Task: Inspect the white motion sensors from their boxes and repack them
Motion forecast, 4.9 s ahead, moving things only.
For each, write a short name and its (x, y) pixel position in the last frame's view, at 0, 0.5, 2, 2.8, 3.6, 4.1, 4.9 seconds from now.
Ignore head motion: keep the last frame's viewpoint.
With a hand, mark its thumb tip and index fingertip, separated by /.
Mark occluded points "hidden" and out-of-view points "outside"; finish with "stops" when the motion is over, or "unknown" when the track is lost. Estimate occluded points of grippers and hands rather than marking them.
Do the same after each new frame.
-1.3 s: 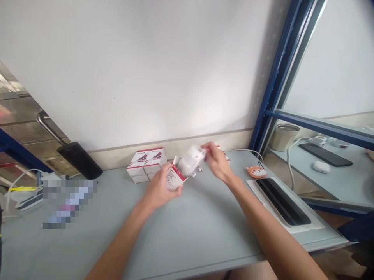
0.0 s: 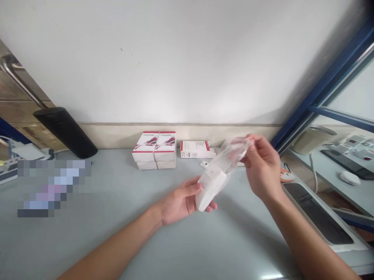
white motion sensor: (211, 187) (204, 183) (199, 192) (196, 183) (200, 193) (196, 189) (194, 185)
clear plastic bag: (227, 161) (193, 155) (197, 157) stops
left hand: (202, 182)/(215, 184) (201, 179)/(208, 176) (193, 181)/(210, 192) (188, 177)/(206, 182) (193, 182)/(212, 183) (191, 179)/(208, 185) (191, 172)/(206, 181)
right hand: (251, 139)/(247, 143) (215, 146)/(215, 142) (239, 137)/(236, 147) (265, 139)/(266, 138) (256, 132)/(254, 130) (238, 139)/(234, 143) (211, 159)/(211, 158)

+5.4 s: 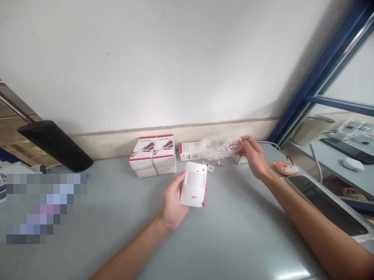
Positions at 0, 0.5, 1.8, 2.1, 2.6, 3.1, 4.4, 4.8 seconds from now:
white motion sensor: (194, 184) (198, 188) (201, 188) (199, 186) (198, 186) (195, 184) (193, 184) (199, 181)
clear plastic bag: (219, 148) (217, 154) (214, 146) (205, 152) (207, 151) (203, 152) (210, 150) (206, 152)
left hand: (187, 171)/(203, 179) (191, 171)/(201, 164) (195, 171)/(201, 164) (193, 170)/(192, 159) (194, 171)/(192, 159) (193, 169)/(189, 158) (189, 169)/(190, 159) (193, 173)/(194, 163)
right hand: (238, 141)/(239, 143) (234, 144)/(234, 148) (228, 143)/(218, 138) (210, 163)/(202, 171) (210, 163)/(205, 164) (207, 165)/(198, 163) (209, 164)/(209, 171) (210, 161)/(210, 163)

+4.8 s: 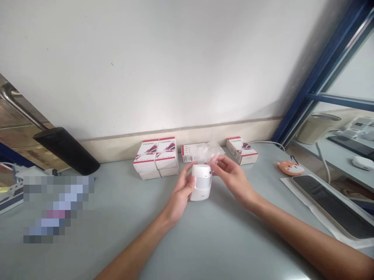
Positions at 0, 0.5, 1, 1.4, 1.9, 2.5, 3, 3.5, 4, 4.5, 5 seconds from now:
clear plastic bag: (207, 153) (211, 155) (210, 154) (209, 155) (213, 157) (210, 154) (200, 150) (200, 150) (202, 154) (203, 159) (201, 167)
left hand: (195, 174)/(196, 164) (198, 179)/(195, 161) (196, 176)/(189, 155) (196, 173)/(191, 159) (193, 170)/(196, 170) (185, 168)/(187, 179) (186, 173)/(185, 179) (191, 174)/(195, 169) (192, 177)/(196, 172) (193, 177)/(197, 166) (198, 191)/(196, 165)
right hand: (211, 163)/(211, 164) (212, 167)/(213, 168) (210, 169)/(206, 168) (208, 177)/(205, 173) (206, 181)/(204, 178) (203, 179)/(206, 172) (203, 181)/(208, 177) (208, 175)/(210, 173) (207, 178)/(204, 173) (206, 181)/(203, 174) (205, 188)/(202, 179)

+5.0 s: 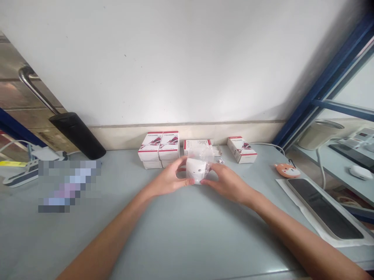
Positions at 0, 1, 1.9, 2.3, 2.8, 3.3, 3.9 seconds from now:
white motion sensor: (197, 170) (184, 162) (204, 161) (200, 171) (201, 172) (199, 171) (195, 179)
clear plastic bag: (200, 161) (186, 163) (206, 161) (203, 169) (203, 169) (201, 170) (195, 179)
left hand: (196, 181)/(196, 159) (185, 158)/(186, 153) (199, 170)/(181, 147) (194, 178)/(204, 164) (202, 179)/(204, 160) (204, 179)/(202, 160) (187, 161)/(204, 166)
right hand: (202, 180)/(200, 172) (202, 173)/(209, 180) (223, 151)/(224, 157) (216, 155)/(208, 160) (213, 159)/(214, 166) (214, 158)/(211, 165) (210, 161)/(213, 168)

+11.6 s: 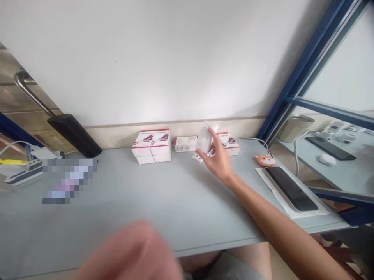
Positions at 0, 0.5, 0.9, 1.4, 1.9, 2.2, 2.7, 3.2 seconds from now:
red and white sensor box: (186, 143) (194, 141) (202, 146) (186, 165) (189, 167) (187, 166) (181, 164) (182, 163)
white motion sensor: (205, 140) (223, 131) (224, 127) (191, 145) (192, 144) (192, 144) (187, 146) (188, 154)
clear plastic bag: (206, 138) (224, 128) (227, 124) (190, 139) (192, 140) (192, 139) (187, 143) (189, 149)
right hand: (199, 151)/(210, 130) (217, 138)/(231, 122) (218, 136)/(237, 117) (196, 163)/(191, 146) (197, 159)/(194, 146) (201, 157)/(195, 143) (194, 164)/(185, 159) (195, 162)/(188, 162)

